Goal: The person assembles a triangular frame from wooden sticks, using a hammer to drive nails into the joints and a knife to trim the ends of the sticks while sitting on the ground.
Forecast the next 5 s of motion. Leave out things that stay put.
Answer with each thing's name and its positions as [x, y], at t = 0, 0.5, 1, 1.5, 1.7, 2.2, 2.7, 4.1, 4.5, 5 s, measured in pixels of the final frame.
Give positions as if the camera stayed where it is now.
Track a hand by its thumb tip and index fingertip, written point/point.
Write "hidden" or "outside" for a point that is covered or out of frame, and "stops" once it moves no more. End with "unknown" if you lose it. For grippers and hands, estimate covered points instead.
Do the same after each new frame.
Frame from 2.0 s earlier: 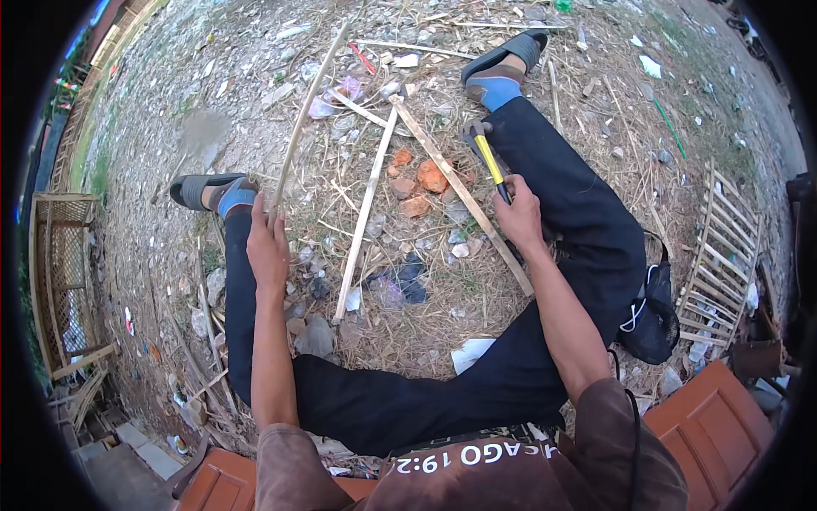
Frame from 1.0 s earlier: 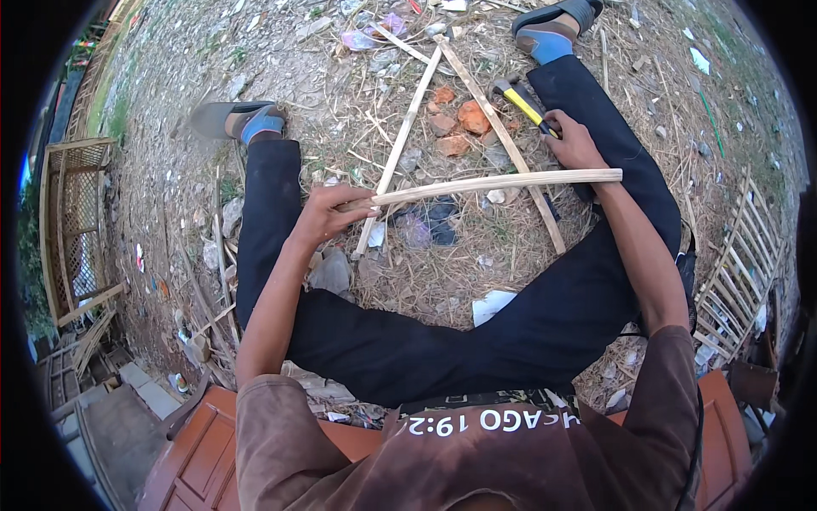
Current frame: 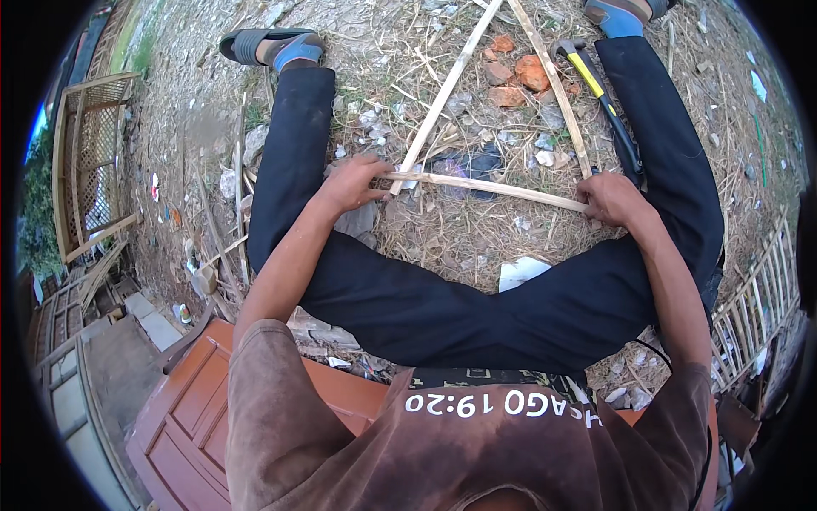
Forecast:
single wooden stick: [483, 187] [489, 194] [494, 195] [494, 195] [493, 194] [492, 194] [493, 194] [504, 197] [502, 185] [492, 169]
V-shaped frame of two joined sticks: [554, 79] [563, 101] stops
left hand: [383, 195]/[391, 168] [379, 193]/[389, 177] [378, 192]/[384, 175] [371, 191]/[379, 173] [369, 192]/[378, 173] [376, 192]/[381, 175] [377, 191]/[382, 177] [389, 194]/[398, 172] [382, 181]/[387, 170] [374, 172]/[374, 163]
right hand: [591, 216]/[588, 201] [595, 217]/[593, 205] [611, 224]/[610, 206] [621, 221]/[617, 205] [622, 222]/[619, 205] [616, 225]/[617, 208] [615, 227]/[615, 200] [622, 225]/[618, 209] [597, 205]/[597, 193] [598, 362]/[599, 352]

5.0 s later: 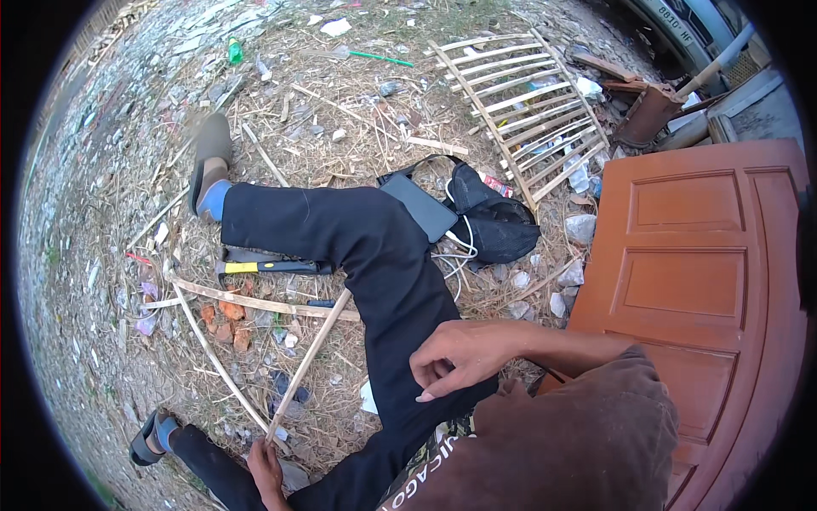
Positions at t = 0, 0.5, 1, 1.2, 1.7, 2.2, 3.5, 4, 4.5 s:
single wooden stick: [306, 362] [296, 358] [117, 364] [101, 387] [120, 411] [132, 366] [291, 382] [312, 386] [320, 386]
V-shaped frame of two joined sticks: [259, 304] [259, 304] [259, 304] [243, 293] [162, 224] [222, 61] [252, 308] stops
left hand: [270, 446]/[265, 442] [267, 448]/[258, 445] [195, 488]/[197, 489] [183, 470]/[195, 469] [190, 476]/[204, 473] [196, 461]/[209, 460] [276, 452]/[269, 447] [294, 460]/[288, 456] [305, 460]/[303, 457]
right hand: [429, 402]/[434, 386] [479, 387]/[487, 378] [283, 294]/[281, 278] [282, 312]/[279, 294] [182, 240]/[182, 221] [233, 83]/[239, 79] [323, 284]/[312, 280] [360, 278]/[350, 276] [363, 277]/[353, 274]

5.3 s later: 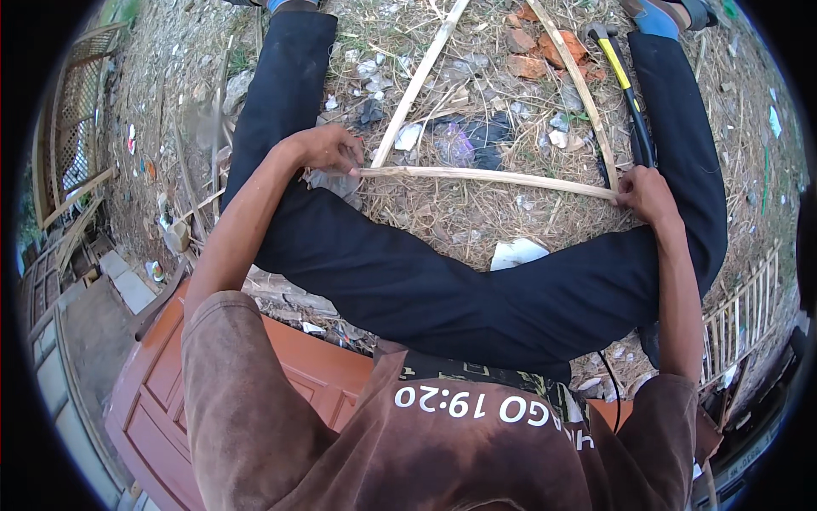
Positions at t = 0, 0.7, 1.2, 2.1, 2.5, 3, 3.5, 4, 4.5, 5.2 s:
single wooden stick: [488, 176] [492, 173] [379, 65] [231, 123] [260, 97] [374, 36] [435, 71] [372, 22] [424, 57] [436, 27]
V-shaped frame of two joined sticks: [581, 83] [581, 83] [571, 66] hidden [754, 192] [755, 174] [751, 165] stops
long knife with black handle: [630, 100] [630, 100] [630, 100] [630, 100] [630, 100] [630, 100] [630, 100] [630, 100] [618, 109] [654, 116]
left hand: [351, 179]/[357, 164] [353, 174]/[355, 167] [164, 71]/[157, 83] [88, 78]/[105, 79] unknown
right hand: [617, 202]/[627, 191] [617, 207]/[630, 194] [594, 171]/[606, 162] [771, 179]/[766, 179] [728, 201]/[723, 205] [733, 168]/[743, 174] [627, 132]/[637, 134] [610, 128]/[623, 126] [613, 138]/[632, 123] [638, 153]/[640, 154]

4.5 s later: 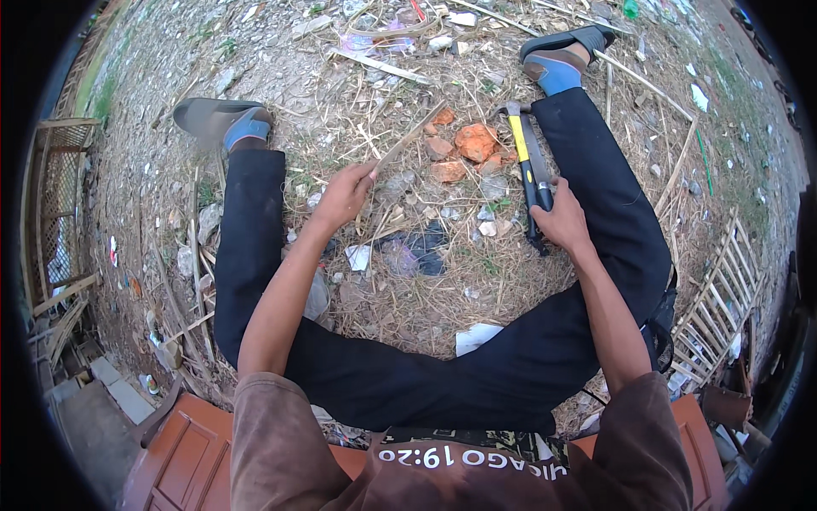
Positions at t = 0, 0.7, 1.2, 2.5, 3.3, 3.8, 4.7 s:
single wooden stick: [361, 181] [363, 157] [375, 192] [374, 200] [373, 198] [382, 182] [381, 188]
long knife with black handle: [540, 176] [569, 174] [493, 161] [503, 148] [536, 140] [501, 159] [536, 149]
left hand: [373, 175]/[376, 164] [388, 152]/[395, 131] [392, 195]/[406, 171] [399, 195]/[413, 180] [396, 189]/[412, 173] [399, 182]/[418, 163] [402, 180]/[417, 164]
right hand: [540, 206]/[555, 183] [561, 215]/[565, 213] [492, 212]/[504, 199] [504, 203]/[516, 194] [513, 196]/[520, 191] stops

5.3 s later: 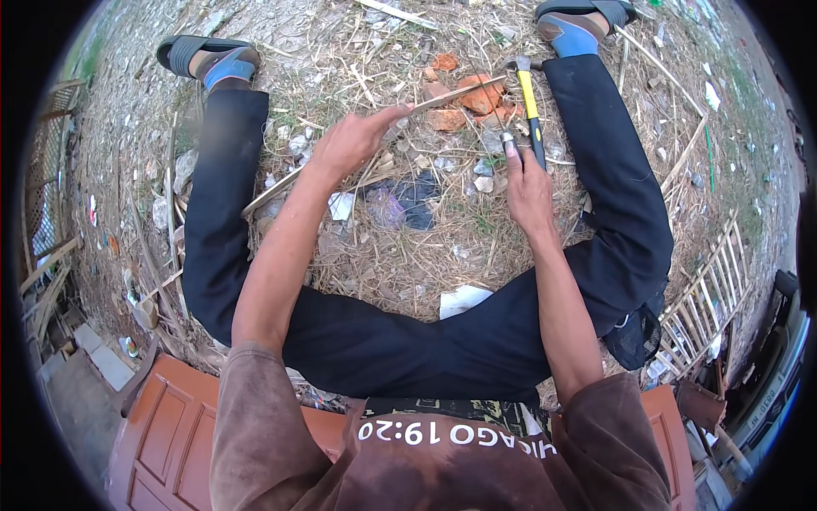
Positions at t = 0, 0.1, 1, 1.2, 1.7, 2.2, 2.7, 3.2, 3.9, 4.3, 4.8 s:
single wooden stick: [366, 130] [368, 134] [372, 129] [370, 128] [370, 125] [375, 115] stops
yellow and black hammer: [532, 120] [532, 120] [532, 120] [532, 120] [532, 120] [532, 120] [532, 120] [532, 120] [532, 120] [544, 118] [559, 116]
long knife with black handle: [499, 121] [494, 120] [520, 95] [495, 110] [520, 81] [497, 104] [491, 106] [491, 103] [484, 106] [488, 104] [488, 112]
left hand: [389, 123]/[407, 108] [388, 129]/[404, 115] [389, 120]/[406, 104] [386, 124]/[403, 108] [385, 119]/[403, 104] [390, 113]/[409, 97] [382, 114]/[410, 95] [383, 112]/[408, 95] [501, 125]/[480, 142] [499, 124]/[482, 143] [496, 128]/[483, 151]
right hand: [511, 147]/[514, 158] [502, 149]/[506, 161] [520, 139]/[523, 153] [510, 142]/[514, 152] [514, 133]/[514, 146] [502, 136]/[509, 153] [496, 141]/[505, 147] [497, 141]/[506, 146] [494, 167]/[507, 150] [535, 160]/[551, 145] [556, 144]/[574, 145]

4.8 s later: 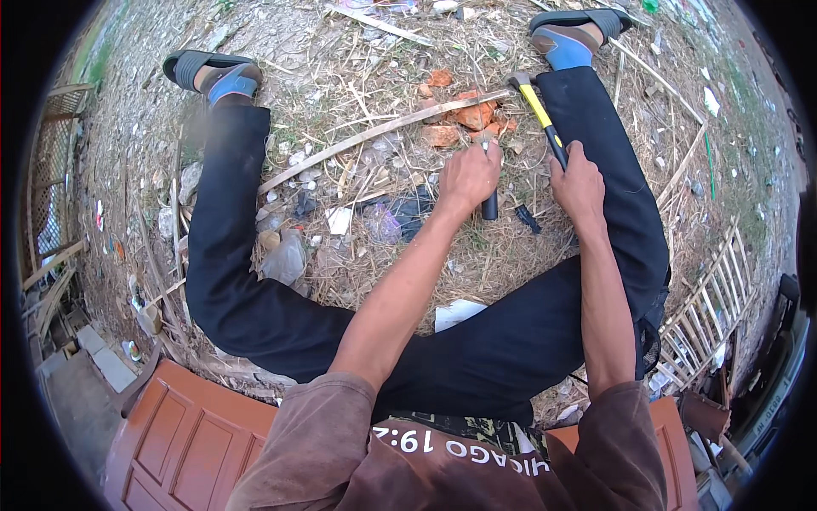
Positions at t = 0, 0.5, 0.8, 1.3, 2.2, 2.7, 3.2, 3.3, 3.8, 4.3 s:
yellow and black hammer: [550, 130] [543, 117] [543, 73] [494, 57] [496, 65] [515, 55] [540, 145] [556, 143] [538, 154] [538, 141]
long knife with black handle: [484, 128] [484, 128] [481, 129] [477, 130] [468, 146] [478, 132] [479, 128] [483, 127] [480, 132] [486, 130]
right hand: [552, 158]/[570, 158] [533, 146]/[537, 155] [528, 113]/[539, 110] [500, 101]/[507, 85] [499, 108]/[505, 92] [511, 99]/[522, 93] [550, 180]/[559, 180] [554, 175]/[562, 179] [545, 176]/[554, 179] [548, 165]/[556, 173]

